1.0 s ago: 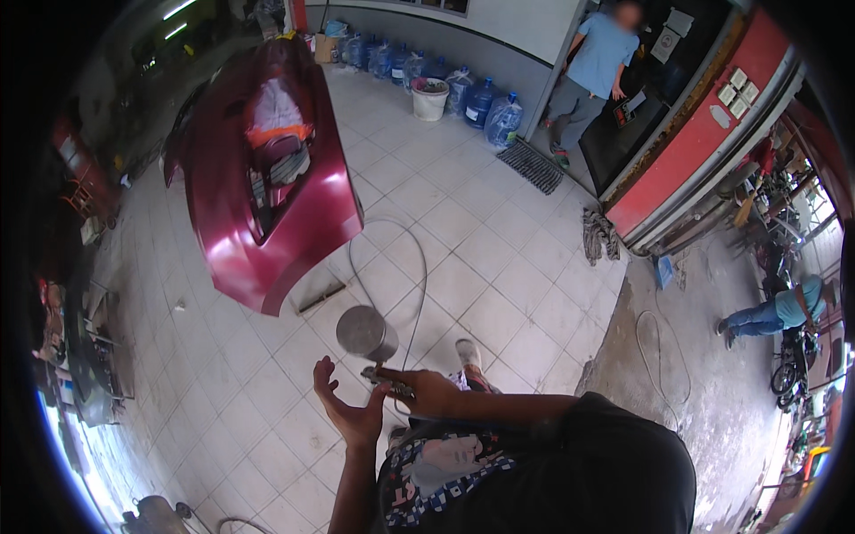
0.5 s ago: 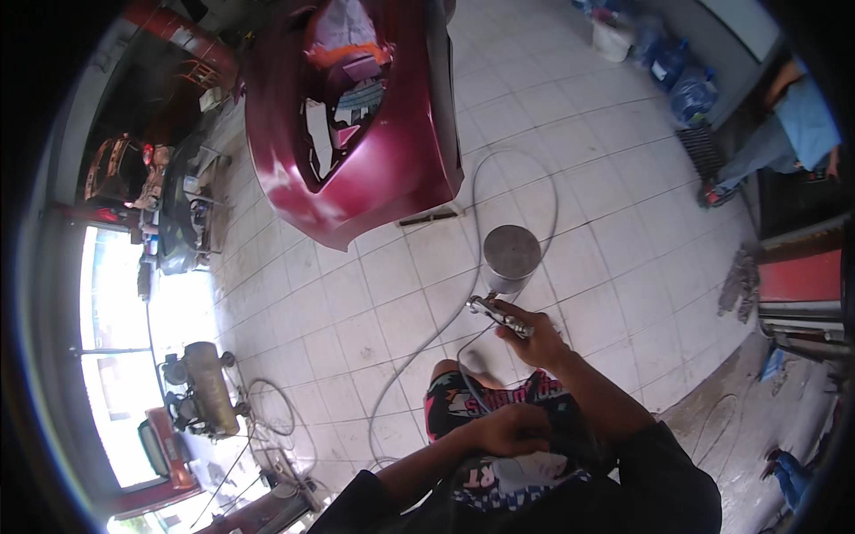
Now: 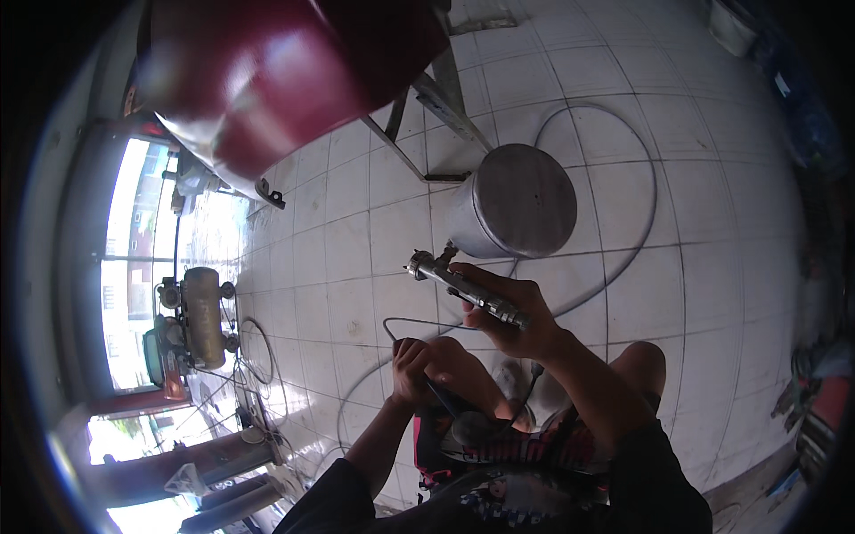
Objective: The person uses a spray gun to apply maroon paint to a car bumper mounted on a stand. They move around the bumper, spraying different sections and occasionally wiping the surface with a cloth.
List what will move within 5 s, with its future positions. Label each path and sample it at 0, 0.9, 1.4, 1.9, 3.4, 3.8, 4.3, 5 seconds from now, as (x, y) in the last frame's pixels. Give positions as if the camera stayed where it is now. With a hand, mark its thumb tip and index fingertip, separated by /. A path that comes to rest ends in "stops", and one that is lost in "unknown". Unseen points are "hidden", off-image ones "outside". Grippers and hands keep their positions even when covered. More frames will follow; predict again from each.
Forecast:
metal spray gun with paint cup: (481, 247) (456, 235) (614, 247) (506, 274) (426, 262) (606, 302) (603, 318) (380, 235)
long gray air hose: (398, 339) (417, 329) (425, 311) (425, 310) (425, 307) (435, 289) (442, 288) (448, 289)
left hand: (458, 374)/(435, 362) (468, 351)/(456, 337) (476, 332)/(468, 324) (479, 329)/(466, 322) (479, 316)/(468, 317) (490, 303)/(477, 302) (495, 304)/(482, 301) (498, 306)/(489, 300)
right hand: (459, 323)/(456, 266) (434, 319)/(423, 242) (540, 308)/(569, 226) (439, 330)/(450, 258) (387, 299)/(380, 259) (503, 323)/(552, 264) (522, 372)/(552, 295) (374, 278)/(364, 242)

